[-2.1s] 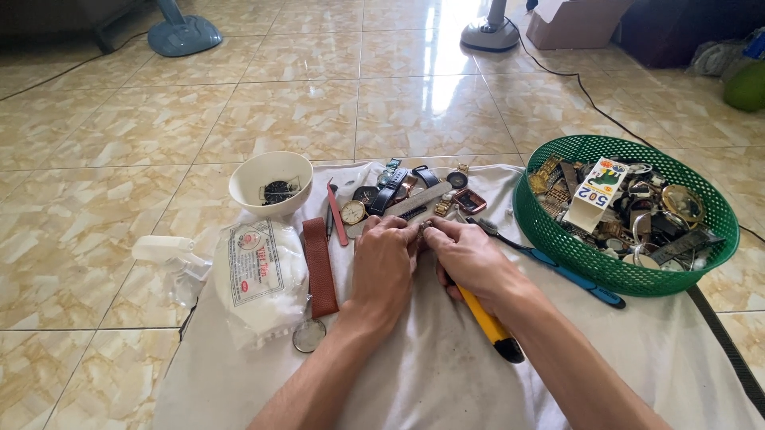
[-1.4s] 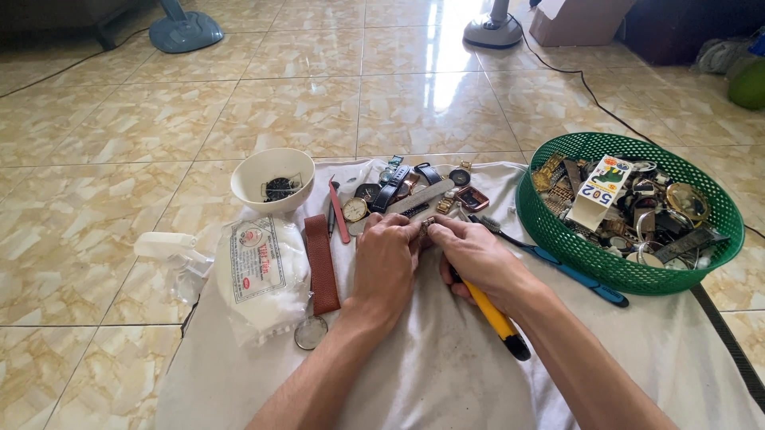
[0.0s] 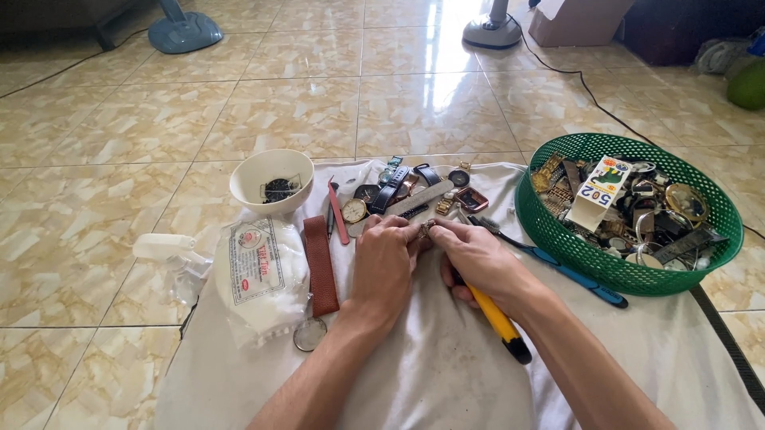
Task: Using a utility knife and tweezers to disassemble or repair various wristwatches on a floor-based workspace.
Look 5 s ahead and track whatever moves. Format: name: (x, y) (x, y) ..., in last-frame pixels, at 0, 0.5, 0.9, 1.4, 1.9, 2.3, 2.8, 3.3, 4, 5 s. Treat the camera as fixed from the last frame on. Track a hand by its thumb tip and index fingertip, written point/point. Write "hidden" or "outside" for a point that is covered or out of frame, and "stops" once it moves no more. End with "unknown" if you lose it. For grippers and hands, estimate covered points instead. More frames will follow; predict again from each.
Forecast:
yellow and black utility knife: (483, 303) (489, 296) (487, 300) (485, 300) (483, 300) (494, 297) (515, 312) (504, 304) (501, 302) (509, 303)
right hand: (438, 227)/(430, 219) (436, 227)/(428, 221) (437, 225)/(426, 218) (439, 224)/(428, 220) (439, 224)/(428, 224) (450, 226)/(452, 231) (452, 234)/(461, 241) (447, 235)/(452, 249) (450, 233)/(450, 251) (451, 228)/(453, 245)

